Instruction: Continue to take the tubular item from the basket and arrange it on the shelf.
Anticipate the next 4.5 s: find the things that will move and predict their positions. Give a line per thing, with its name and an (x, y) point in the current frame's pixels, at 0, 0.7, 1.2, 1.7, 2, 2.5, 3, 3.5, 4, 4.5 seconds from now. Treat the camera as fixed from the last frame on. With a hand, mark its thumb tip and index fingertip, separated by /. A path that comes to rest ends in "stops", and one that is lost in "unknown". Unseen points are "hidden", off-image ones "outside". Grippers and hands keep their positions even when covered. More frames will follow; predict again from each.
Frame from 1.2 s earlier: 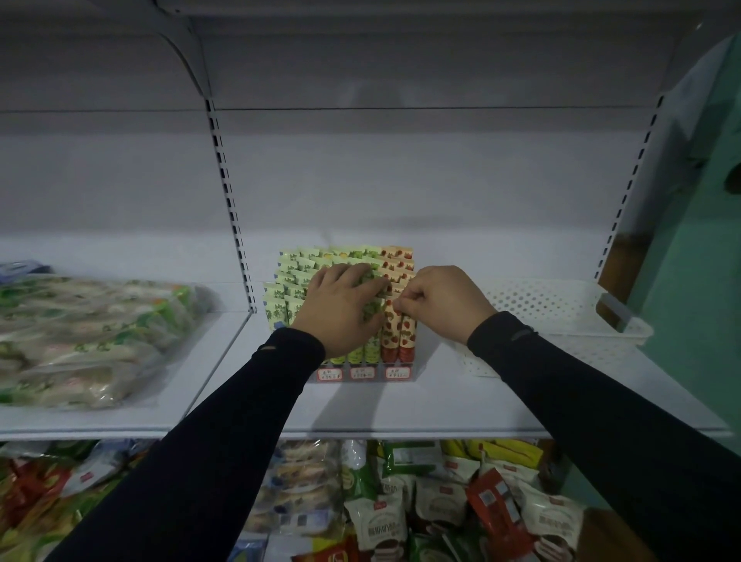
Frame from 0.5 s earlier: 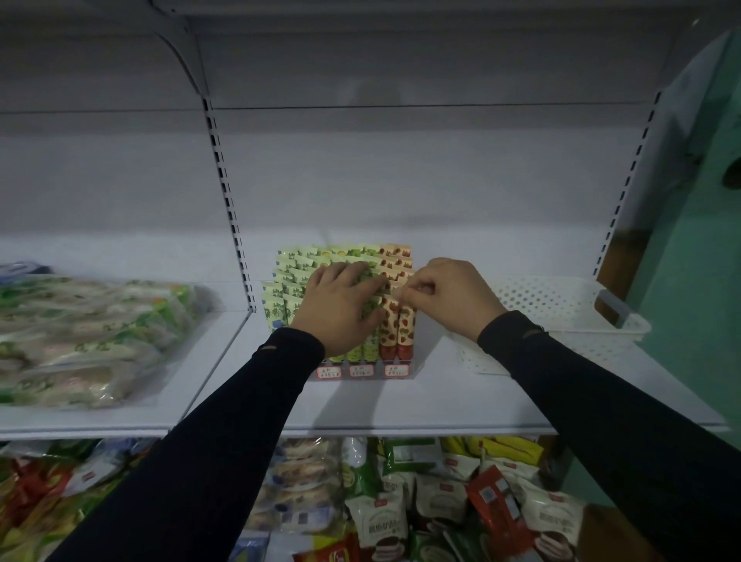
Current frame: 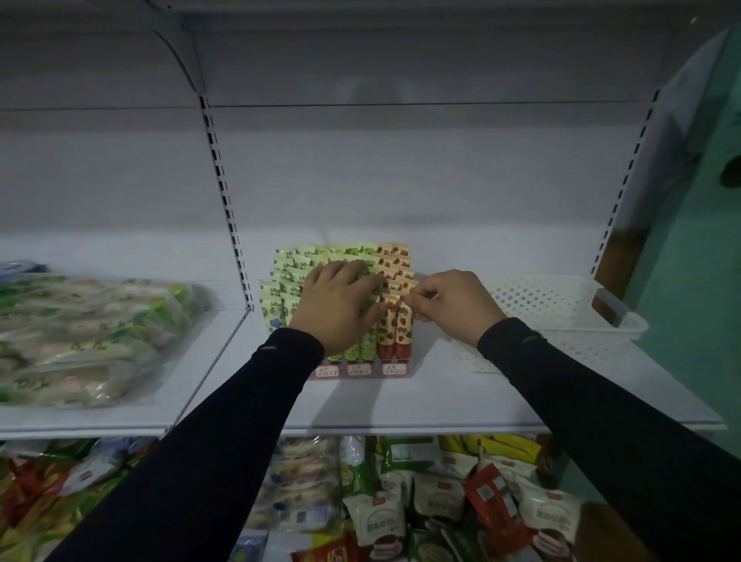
left hand: (385, 300)/(381, 271) (387, 300)/(383, 271) (287, 274)/(276, 248) (260, 298)/(261, 297) (263, 295)/(266, 294) (263, 296)/(265, 297) (265, 294)/(265, 293) (297, 266)/(294, 265) (310, 269)/(312, 270) (308, 264)/(311, 270)
right hand: (406, 295)/(414, 314) (404, 295)/(413, 310) (372, 269)/(379, 282) (287, 289)/(298, 294) (285, 290)/(304, 303) (287, 292)/(309, 306) (307, 270)/(316, 280) (345, 263)/(348, 268) (335, 266)/(344, 282) (332, 264)/(350, 286)

